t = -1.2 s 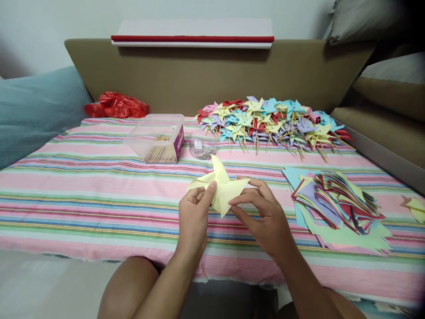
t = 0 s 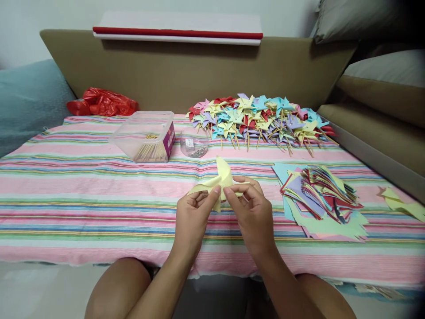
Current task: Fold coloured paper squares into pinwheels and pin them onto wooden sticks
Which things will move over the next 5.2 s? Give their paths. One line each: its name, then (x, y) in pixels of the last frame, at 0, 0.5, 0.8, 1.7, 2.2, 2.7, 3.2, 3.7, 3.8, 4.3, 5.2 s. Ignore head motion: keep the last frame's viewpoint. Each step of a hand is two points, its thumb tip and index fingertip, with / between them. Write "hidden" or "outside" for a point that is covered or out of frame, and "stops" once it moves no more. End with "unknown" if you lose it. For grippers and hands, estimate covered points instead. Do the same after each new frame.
yellow paper pinwheel: (221, 184) (222, 183) (222, 184) (114, 145) (108, 147) (106, 149) (103, 149) (167, 150) (172, 152) (205, 163) (237, 179)
small metal pin: hidden hidden hidden hidden hidden hidden (186, 124) (245, 187) (246, 187) hidden hidden
left hand: (223, 188)/(223, 187) (225, 190)/(224, 195) (223, 190)/(222, 197) (112, 142)/(109, 137) (106, 146)/(103, 139) (103, 149)/(99, 141) (98, 147)/(97, 142) (164, 145)/(169, 151) (170, 148)/(174, 154) (207, 162)/(204, 168) (238, 182)/(227, 198)
right hand: (227, 190)/(227, 192) (227, 190)/(227, 192) (226, 190)/(226, 193) (193, 137)/(194, 139) (193, 151)/(195, 147) (194, 150)/(195, 145) (192, 136)/(195, 136) (250, 187)/(249, 190) (251, 190)/(247, 187) (247, 200)/(241, 188) (243, 190)/(239, 190)

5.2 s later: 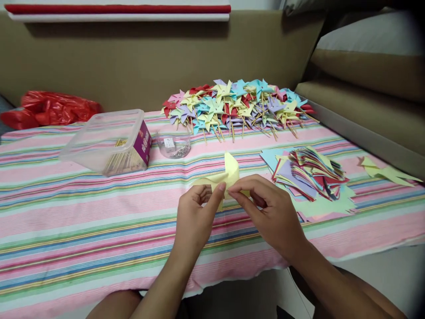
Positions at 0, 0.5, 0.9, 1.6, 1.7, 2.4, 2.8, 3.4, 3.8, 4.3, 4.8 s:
yellow paper pinwheel: (226, 181) (230, 181) (230, 179) (234, 180) (234, 180) (239, 179) (240, 185) (225, 168) (203, 156) (218, 169) (212, 166)
left hand: (227, 184)/(218, 204) (230, 184)/(225, 202) (229, 187)/(227, 201) (232, 189)/(232, 201) (232, 189)/(231, 202) (234, 191)/(238, 189) (228, 194)/(231, 191) (215, 185)/(216, 164) (200, 179)/(190, 148) (209, 190)/(207, 163) (200, 187)/(204, 166)
right hand: (234, 192)/(229, 193) (236, 189)/(233, 190) (236, 189)/(234, 191) (238, 189)/(237, 191) (237, 189)/(237, 191) (240, 187)/(252, 177) (238, 189)/(239, 188) (224, 171)/(226, 171) (200, 155)/(200, 153) (217, 168)/(217, 169) (208, 169)/(211, 170)

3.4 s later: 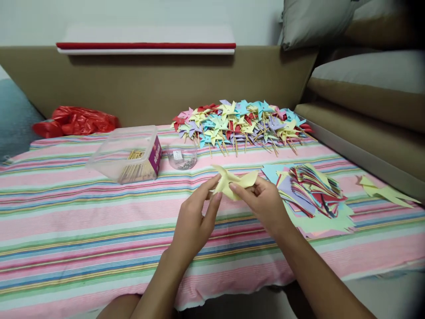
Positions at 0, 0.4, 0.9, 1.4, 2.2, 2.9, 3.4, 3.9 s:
yellow paper pinwheel: (230, 183) (212, 171) (223, 182) (218, 179) (226, 187) (234, 181) (219, 158) (204, 193)
wooden stick: hidden hidden hidden hidden hidden (126, 132) (174, 166) (197, 180)
left hand: (221, 197)/(222, 179) (208, 191)/(201, 163) (215, 201)/(214, 177) (206, 198)/(211, 179) (140, 157)/(138, 155) (132, 139)/(128, 137) (179, 174)/(179, 162) (196, 185)/(198, 181)
right hand: (230, 185)/(231, 185) (209, 170)/(209, 167) (223, 181)/(222, 181) (215, 181)/(216, 182) (224, 189)/(225, 187) (233, 186)/(234, 180) (218, 161)/(224, 171) (206, 194)/(208, 191)

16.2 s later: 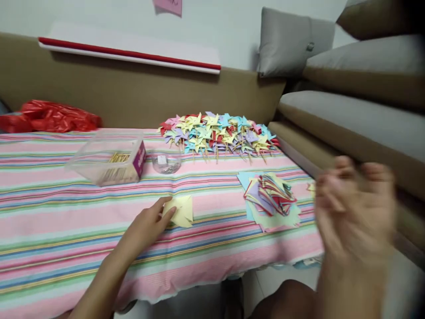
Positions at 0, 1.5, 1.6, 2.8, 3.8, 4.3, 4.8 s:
yellow slit paper square: (179, 212) (188, 192) (186, 190) (178, 184) (183, 203) (185, 191) (159, 187)
left hand: (176, 209)/(175, 201) (179, 199)/(181, 196) (182, 200)/(182, 193) (177, 193)/(172, 181) (180, 208)/(169, 177) (182, 197)/(185, 200) (157, 189)/(159, 195)

